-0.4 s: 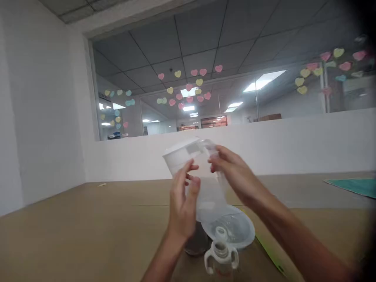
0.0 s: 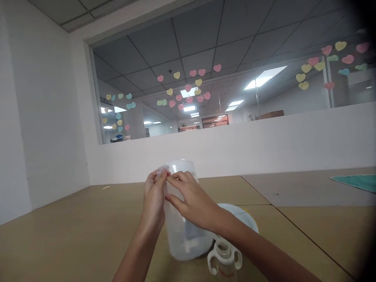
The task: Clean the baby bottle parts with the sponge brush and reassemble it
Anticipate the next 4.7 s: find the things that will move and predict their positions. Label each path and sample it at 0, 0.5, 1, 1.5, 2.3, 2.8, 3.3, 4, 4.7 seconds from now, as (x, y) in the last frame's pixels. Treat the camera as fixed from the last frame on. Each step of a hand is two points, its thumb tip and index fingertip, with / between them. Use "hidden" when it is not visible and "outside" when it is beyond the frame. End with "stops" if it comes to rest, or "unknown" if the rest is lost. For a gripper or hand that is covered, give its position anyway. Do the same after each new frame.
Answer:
translucent pitcher with white lid: (186, 213) (171, 224) (183, 239) (175, 224) (167, 212) stops
yellow sponge brush with green handle: (267, 243) (267, 243) (267, 243) (267, 243) (267, 243) (267, 243) (258, 226) (255, 197) (230, 214)
bottle straw with white weight: hidden hidden hidden hidden hidden hidden hidden (213, 213) (206, 218)
left hand: (167, 168)/(167, 172) (169, 188)/(170, 187) (194, 196)/(195, 199) (160, 186)/(162, 188) (145, 206)/(146, 203) (148, 210)/(136, 204) (214, 217)/(218, 217) (213, 212)/(216, 211) (211, 217)/(212, 214)
right hand: (169, 195)/(160, 185) (258, 201)/(255, 204) (256, 209)/(253, 213) (254, 211)/(252, 214) (255, 212)/(253, 213) (268, 217)/(265, 219) (259, 230)/(263, 232) (259, 204)/(258, 203) (247, 220)/(233, 210)

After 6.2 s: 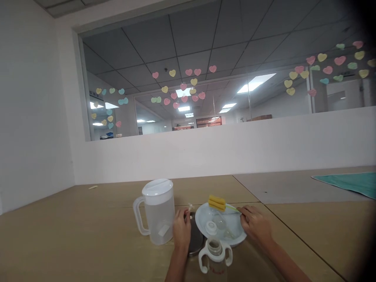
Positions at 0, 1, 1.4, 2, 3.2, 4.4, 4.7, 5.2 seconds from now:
yellow sponge brush with green handle: (230, 208) (234, 198) (221, 208) (218, 213) (226, 203) (229, 202) (222, 215) (222, 220)
clear bottle cap: (220, 223) (215, 217) (198, 211) (198, 213) (189, 222) (187, 218) stops
clear silicone nipple: (230, 233) (230, 233) (230, 233) (230, 233) (230, 233) (204, 211) (194, 213) (192, 214)
bottle straw with white weight: (190, 210) (186, 239) hidden hidden hidden hidden hidden hidden
left hand: (188, 211)/(189, 210) (218, 216)/(217, 216) (202, 213)/(199, 206) (203, 218)/(197, 202) (186, 227)/(192, 218) (206, 209)/(209, 213) (190, 211)/(193, 214) (188, 214)/(191, 217)
right hand: (245, 212)/(237, 208) (246, 208)/(239, 201) (237, 214)/(225, 207) (237, 216)/(223, 211) (243, 211)/(232, 203) (245, 208)/(235, 202) (238, 217)/(228, 212) (238, 221)/(229, 213)

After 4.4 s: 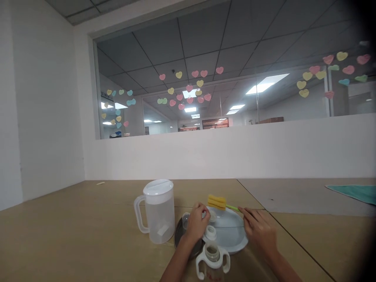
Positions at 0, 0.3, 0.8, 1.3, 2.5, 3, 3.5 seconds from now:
yellow sponge brush with green handle: (231, 208) (223, 221) (222, 226) (229, 213) stops
clear silicone nipple: (204, 215) (194, 216) (192, 217) (188, 217) (185, 218) (190, 224) hidden
left hand: (207, 213)/(210, 217) (190, 213)/(194, 216) (188, 216)/(191, 219) (185, 216)/(187, 218) (188, 216)/(184, 211) (196, 223)/(194, 226) (197, 225)/(196, 238)
right hand: (248, 215)/(238, 208) (240, 224)/(230, 217) (240, 228)/(230, 219) (244, 221)/(238, 217) (247, 220)/(242, 216) stops

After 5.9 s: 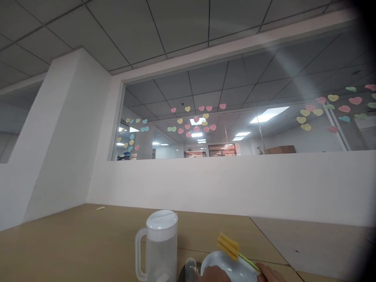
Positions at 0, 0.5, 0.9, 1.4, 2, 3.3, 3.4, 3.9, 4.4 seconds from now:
yellow sponge brush with green handle: hidden (244, 258) (238, 265) (245, 263) (244, 263) (248, 269) (248, 272) (236, 271) (275, 279)
baby bottle with white handles: outside outside outside outside outside (202, 263) (202, 265) (212, 268) (199, 267)
white bottle collar ring: hidden (219, 271) (208, 250) (192, 277) outside hidden hidden hidden hidden

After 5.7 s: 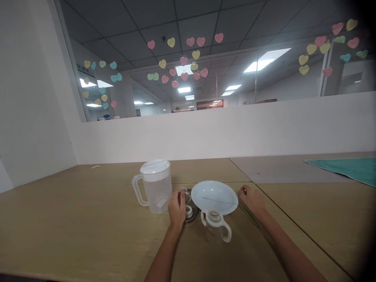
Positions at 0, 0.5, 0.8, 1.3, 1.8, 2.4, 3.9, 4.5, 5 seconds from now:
clear silicone nipple: hidden hidden hidden (180, 186) (190, 185) (204, 196) stops
thin wire straw brush: (214, 201) (214, 201) (215, 199) (219, 192) (223, 184) (224, 184) (214, 200) (214, 201) (211, 203)
left hand: (183, 195)/(186, 195) (190, 199)/(189, 207) (187, 197)/(187, 205) (181, 193)/(182, 190) (194, 184)/(191, 183) (203, 193)/(203, 192) (205, 194)/(206, 193) stops
right hand: (242, 191)/(241, 194) (222, 193)/(226, 207) (220, 195)/(225, 209) (225, 189)/(226, 198) (230, 186)/(227, 184) (231, 186)/(228, 178) (229, 205)/(223, 208) (228, 204)/(225, 211) (226, 208)/(223, 216)

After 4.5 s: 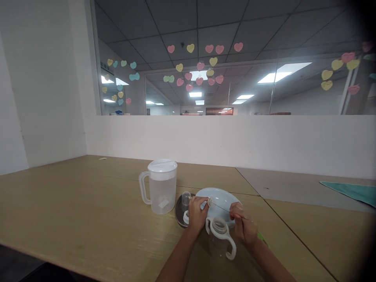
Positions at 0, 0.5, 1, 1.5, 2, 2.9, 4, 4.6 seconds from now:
left hand: (209, 201)/(211, 199) (209, 201)/(211, 200) (209, 201)/(211, 200) (210, 201)/(212, 201) (211, 202)/(214, 201) (214, 204)/(219, 204) stops
right hand: (236, 214)/(231, 221) (233, 219)/(229, 226) (233, 217)/(227, 222) (236, 214)/(230, 215) (230, 211)/(225, 211) (220, 212)/(212, 211) (222, 205)/(216, 204) (222, 205)/(218, 204)

